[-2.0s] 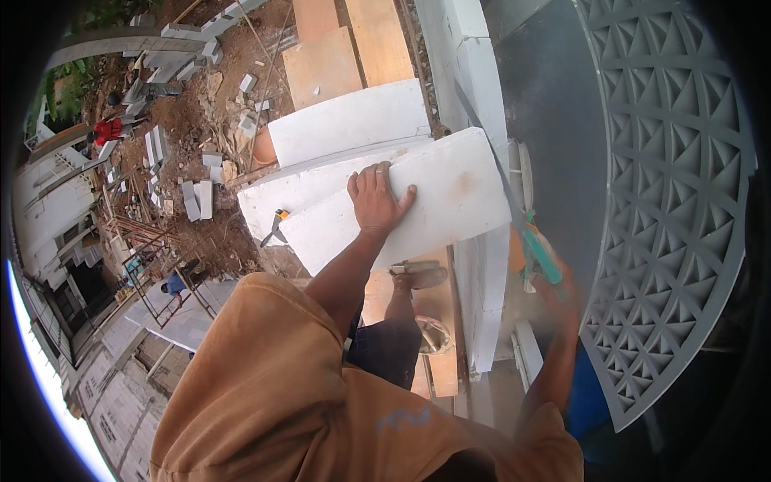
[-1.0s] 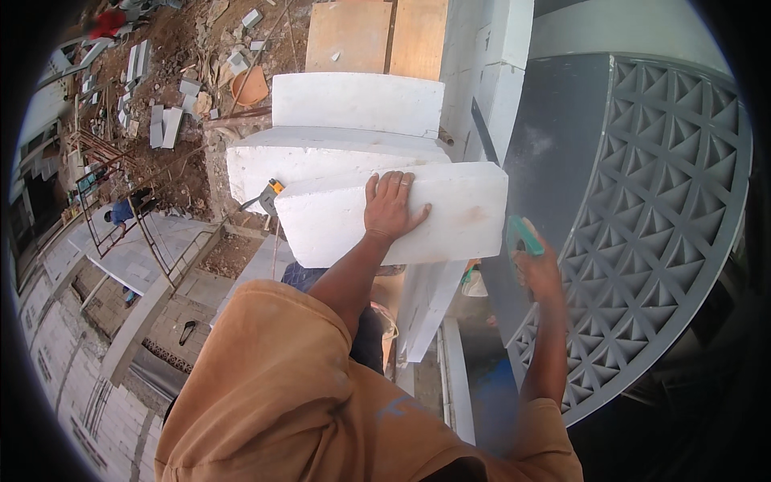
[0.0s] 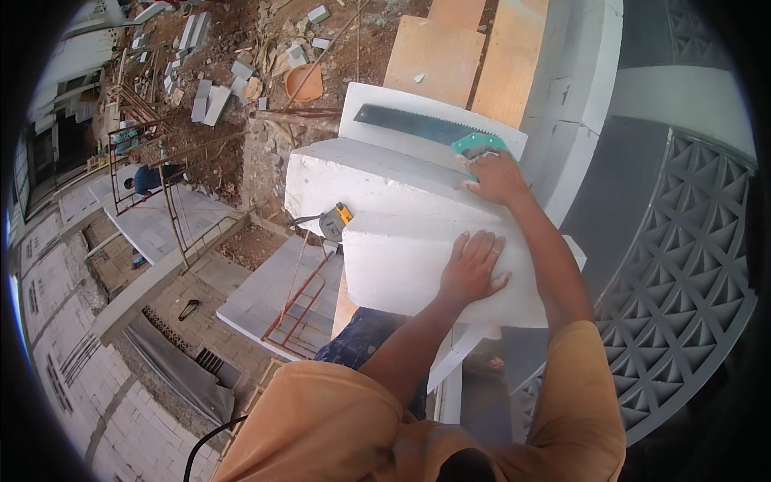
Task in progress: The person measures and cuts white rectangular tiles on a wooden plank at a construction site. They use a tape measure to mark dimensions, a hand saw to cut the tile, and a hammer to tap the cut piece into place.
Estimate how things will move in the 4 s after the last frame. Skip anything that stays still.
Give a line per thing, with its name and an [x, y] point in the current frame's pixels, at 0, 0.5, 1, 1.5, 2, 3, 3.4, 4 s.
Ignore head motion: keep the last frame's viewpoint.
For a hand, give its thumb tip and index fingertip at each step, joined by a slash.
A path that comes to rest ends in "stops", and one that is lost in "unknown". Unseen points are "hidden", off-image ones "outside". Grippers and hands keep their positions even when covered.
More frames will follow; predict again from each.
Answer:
white rectangular block: [452, 268] [457, 264] [459, 243] [437, 215] [470, 243] [394, 394] [362, 403] [340, 395]
left hand: [506, 274]/[500, 239] [501, 269]/[498, 231] [488, 255]/[487, 216] [448, 218]/[433, 186] [513, 254]/[488, 242] [412, 441]/[406, 425] [375, 444]/[372, 431] [359, 432]/[356, 421]
right hand: [468, 185]/[465, 160] [551, 275]/[556, 263] [409, 297]/[422, 277] [411, 294]/[424, 273] [485, 345]/[465, 314] [372, 435]/[378, 421] [334, 441]/[345, 430] [320, 429]/[330, 422]

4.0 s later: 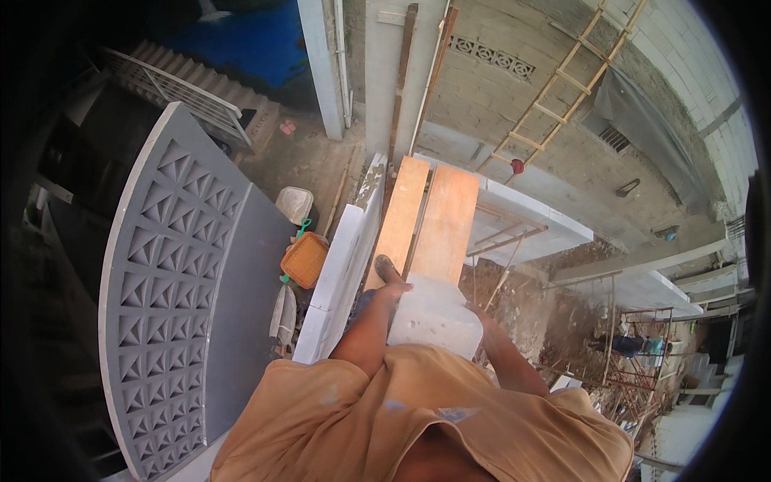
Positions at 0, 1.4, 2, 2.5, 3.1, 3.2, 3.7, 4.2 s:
white rectangular block: [434, 319] [440, 196] [426, 204] [414, 199] [411, 193] stops
left hand: [411, 282]/[416, 292] [388, 212]/[389, 222] [440, 301]/[438, 310] [394, 236]/[384, 241] [414, 313]/[411, 325] [419, 320]/[417, 331] [432, 304]/[428, 314] [437, 306]/[437, 316]
right hand: [464, 303]/[449, 309] [433, 160]/[446, 167] [402, 204]/[420, 202] [400, 167]/[404, 166] [422, 189]/[419, 187] [419, 205]/[414, 202] [434, 237]/[424, 238] [404, 250]/[396, 247]

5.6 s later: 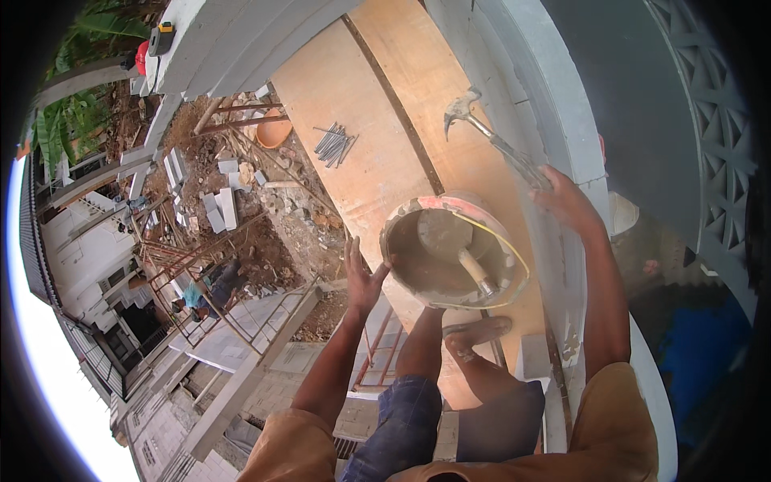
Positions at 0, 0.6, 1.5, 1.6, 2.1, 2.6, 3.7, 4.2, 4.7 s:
white rectangular block: [535, 368] [535, 368] [515, 379] [517, 378] [521, 377] stops
metal claw hammer: [494, 140] [548, 404] [481, 473] [490, 449] [498, 427] [492, 441] [503, 424] [500, 436] [501, 422]
left hand: [389, 267]/[359, 241] [347, 146]/[342, 136] [513, 389]/[541, 389] [512, 387]/[540, 388] [532, 377]/[544, 386] stops
right hand: [534, 195]/[534, 171] [529, 431]/[531, 422] [494, 464]/[492, 460] [497, 445]/[494, 442] [498, 425]/[497, 425] [500, 429]/[497, 429] [503, 422]/[500, 422] stops

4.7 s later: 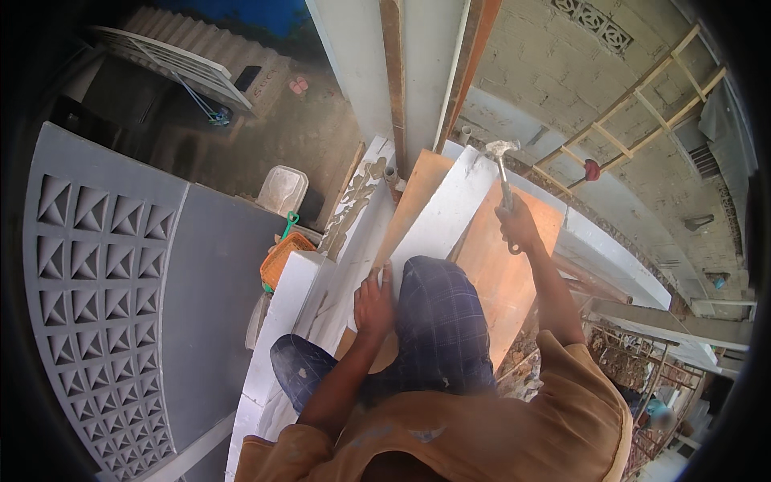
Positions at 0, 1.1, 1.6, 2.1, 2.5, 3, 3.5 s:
metal claw hammer: [506, 192] [527, 159] [503, 190] [538, 162] [497, 201] [521, 190] [491, 212]
right hand: [500, 199]/[506, 199] [505, 183]/[512, 183] [495, 200]/[498, 197] [513, 186]/[518, 188] [495, 216]/[500, 214] [499, 209]/[504, 208] [487, 227]/[492, 224]

